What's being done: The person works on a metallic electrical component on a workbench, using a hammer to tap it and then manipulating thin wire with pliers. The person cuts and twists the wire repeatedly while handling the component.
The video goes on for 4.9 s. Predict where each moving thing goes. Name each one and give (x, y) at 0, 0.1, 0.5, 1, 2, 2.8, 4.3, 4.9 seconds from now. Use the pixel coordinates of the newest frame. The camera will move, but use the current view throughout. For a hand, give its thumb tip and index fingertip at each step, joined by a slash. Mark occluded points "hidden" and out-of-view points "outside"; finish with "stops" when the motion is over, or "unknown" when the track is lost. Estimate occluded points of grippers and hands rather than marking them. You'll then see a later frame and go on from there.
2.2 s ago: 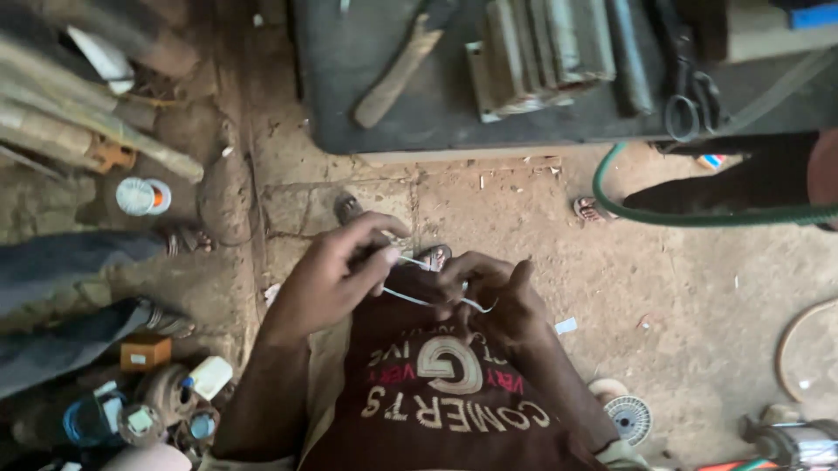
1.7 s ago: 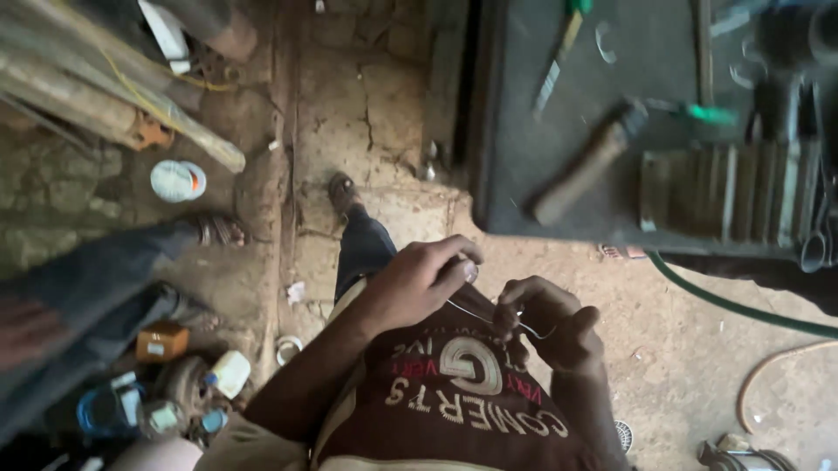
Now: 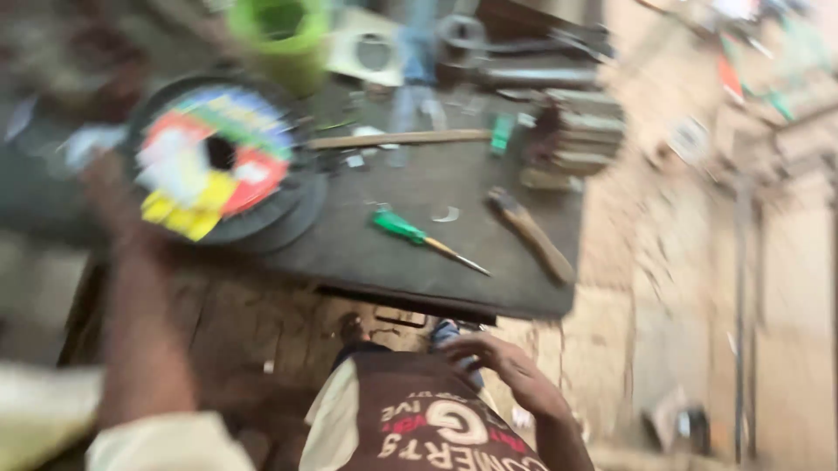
thin white wire loop: hidden hidden hidden hidden (426, 358) (437, 350) (417, 322) (396, 385)
yellow-handled pliers: hidden hidden hidden hidden (546, 433) (502, 437) (495, 426) (481, 455)
left hand: (157, 169)/(131, 155) (158, 167)/(135, 156) (178, 188)/(152, 172) (290, 283)/(281, 269) (380, 308)/(385, 330) (398, 298)/(404, 317) (443, 347)/(424, 339) (428, 465)/(447, 410)
right hand: (503, 356)/(453, 346) (491, 363)/(446, 351) (480, 408)/(448, 376) (492, 448)/(477, 372) (552, 470)/(514, 408) (489, 459)/(486, 421) (484, 451)/(486, 400) outside/(460, 449)

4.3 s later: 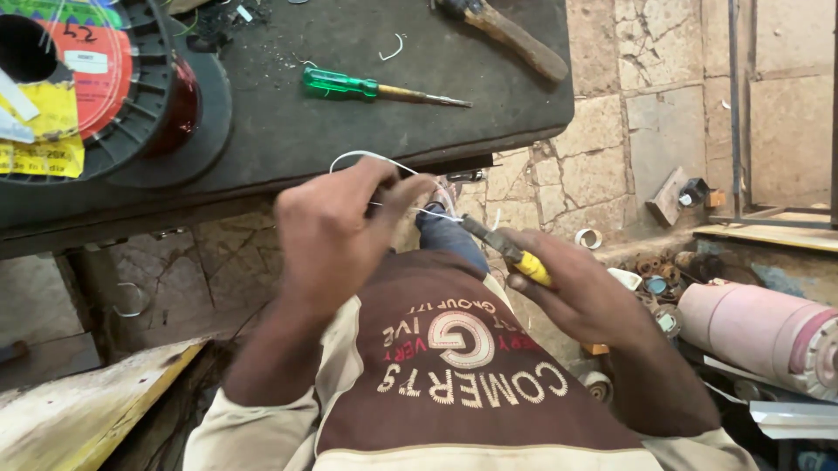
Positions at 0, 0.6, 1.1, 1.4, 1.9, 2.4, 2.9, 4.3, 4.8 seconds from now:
thin white wire loop: (393, 177) (383, 249) (407, 246) (415, 369) (408, 271) (415, 260) (401, 247) (401, 281) (408, 269)
yellow-handled pliers: (516, 256) (509, 288) (508, 278) (504, 308) (507, 295) (502, 316) (502, 301) (500, 293) (506, 295)
left hand: (432, 193)/(408, 192) (454, 319)/(456, 253) (407, 262)/(417, 243) (377, 441)/(419, 435) (430, 320)/(383, 141) (423, 353)/(405, 161) (382, 246)/(376, 121) (416, 390)/(352, 156) (421, 374)/(365, 156)
right hand: (512, 282)/(499, 235) (502, 315)/(487, 290) (514, 302)/(499, 237) (499, 331)/(474, 277) (507, 300)/(501, 243) (506, 353)/(472, 303) (501, 327)/(476, 278) (492, 298)/(506, 232) (499, 320)/(492, 240)

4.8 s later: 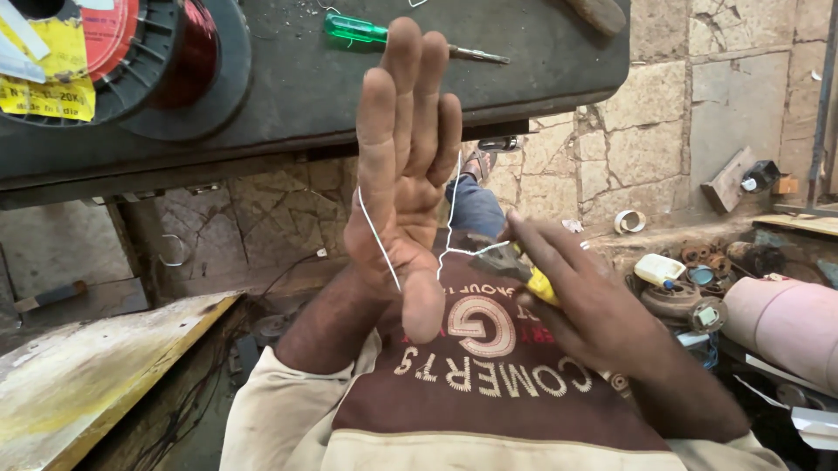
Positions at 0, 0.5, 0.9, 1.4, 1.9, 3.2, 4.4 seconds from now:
thin white wire loop: (412, 238) (407, 250) (400, 242) (391, 205) (359, 173) (363, 166) (348, 152)
yellow-handled pliers: (526, 273) (524, 285) (529, 269) (545, 245) (548, 219) (562, 207) (536, 196)
left hand: (421, 350)/(370, 108) (416, 372)/(361, 92) (440, 364)/(347, 111) (388, 200)/(374, 152) (417, 208)/(407, 187) (434, 201)/(429, 205) (425, 183)/(421, 181)
right hand: (517, 300)/(516, 213) (533, 323)/(503, 295) (524, 302)/(522, 205) (541, 267)/(548, 185) (591, 221)/(572, 156) (613, 202)/(592, 139) (575, 196)/(549, 148)

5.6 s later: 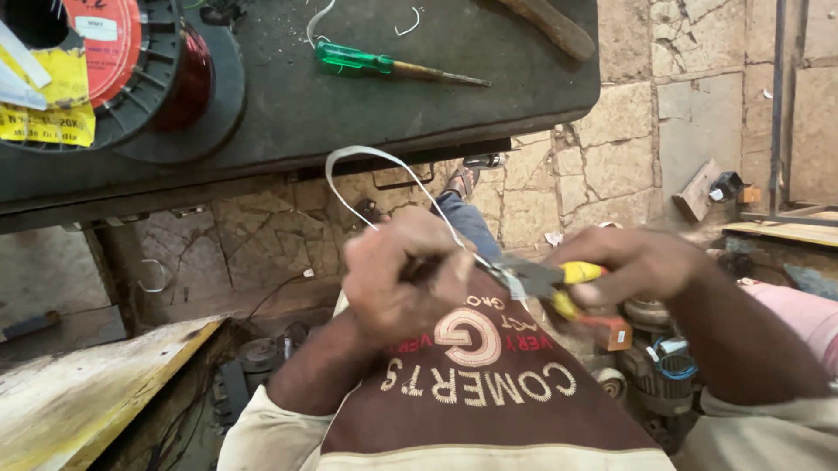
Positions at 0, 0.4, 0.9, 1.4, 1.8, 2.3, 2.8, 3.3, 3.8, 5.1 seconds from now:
thin white wire loop: (386, 194) (344, 182) (374, 194) (347, 188) (352, 192) (332, 198) (333, 207) (355, 190) (363, 180) (359, 183)
yellow-handled pliers: (550, 281) (536, 245) (542, 283) (555, 214) (539, 231) (552, 259) (527, 233) (573, 280) (543, 242) (552, 224)
left hand: (463, 243)/(450, 242) (420, 215)/(406, 225) (450, 241)/(440, 243) (429, 225)/(411, 233) (432, 235)/(419, 240) (423, 244)/(405, 240) (434, 231)/(410, 235) (441, 239)/(424, 241) (443, 232)/(428, 232) (436, 218)/(435, 209)
right hand: (575, 310)/(556, 328) (555, 264)/(524, 195) (566, 312)/(531, 315) (585, 213)/(556, 155) (576, 207)/(554, 171) (547, 292)/(506, 241) (570, 229)/(536, 179) (586, 307)/(532, 277) (586, 242)/(540, 184) (583, 241)/(539, 171)

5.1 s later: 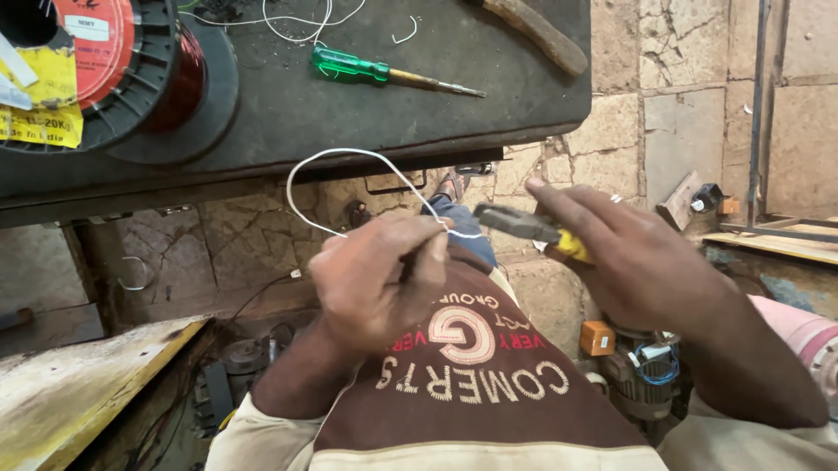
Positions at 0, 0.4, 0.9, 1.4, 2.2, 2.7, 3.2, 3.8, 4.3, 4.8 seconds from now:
thin white wire loop: (360, 192) (378, 188) (383, 196) (376, 195) (381, 201) (403, 260) (406, 310) (334, 272) (351, 257) (379, 259)
yellow-handled pliers: (547, 235) (547, 238) (546, 242) (544, 244) (535, 241) (536, 264) (523, 291) (505, 281) (499, 262) (494, 279)
left hand: (436, 230)/(435, 221) (455, 236)/(454, 224) (458, 236)/(455, 226) (452, 226)/(443, 224) (438, 236)/(413, 184) (378, 312)/(411, 274) (356, 380)/(352, 343) (350, 329)/(293, 110) (325, 416)/(349, 88) (364, 415)/(419, 127)
right hand: (577, 253)/(536, 183) (606, 252)/(547, 181) (595, 248)/(545, 180) (579, 237)/(545, 181) (574, 258)/(524, 184) (553, 288)/(501, 220) (536, 327)/(486, 308) (514, 321)/(472, 290) (496, 294)/(452, 211) (494, 302)/(451, 233)

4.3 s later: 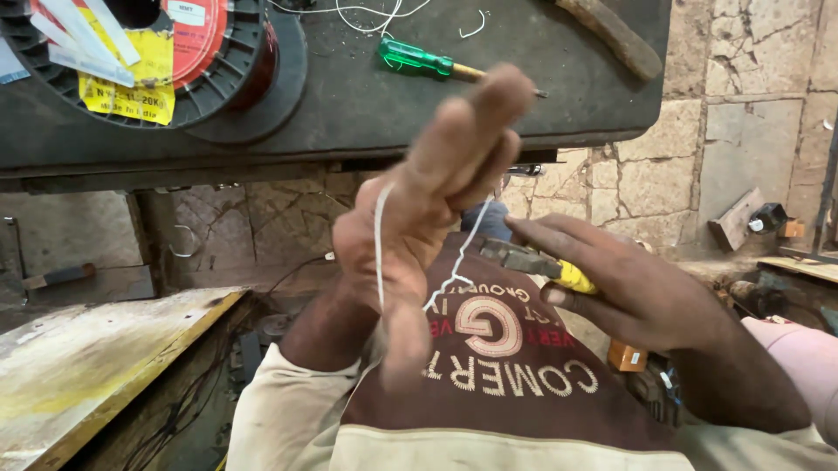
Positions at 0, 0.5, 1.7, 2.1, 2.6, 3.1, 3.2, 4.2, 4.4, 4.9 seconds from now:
thin white wire loop: (426, 255) (448, 259) (475, 263) (455, 275) (453, 277) (443, 251) (460, 254) (438, 289) (442, 283) (435, 279)
yellow-handled pliers: (553, 270) (544, 286) (567, 272) (549, 275) (541, 284) (557, 288) (559, 287) (528, 294) (520, 299) (515, 300)
left hand: (386, 404)/(441, 90) (417, 408)/(502, 132) (530, 391)/(576, 220) (444, 430)/(489, 179) (425, 413)/(477, 159) (504, 366)/(525, 236) (507, 361)/(540, 245) (463, 428)/(353, 167) (443, 414)/(380, 161) (419, 392)/(387, 142)
right hand: (546, 301)/(510, 214) (541, 309)/(504, 235) (558, 298)/(544, 205) (565, 294)/(519, 203) (526, 300)/(499, 231) (576, 317)/(529, 230) (569, 316)/(528, 237) (525, 316)/(491, 233) (519, 315)/(486, 241) (526, 312)/(488, 241)

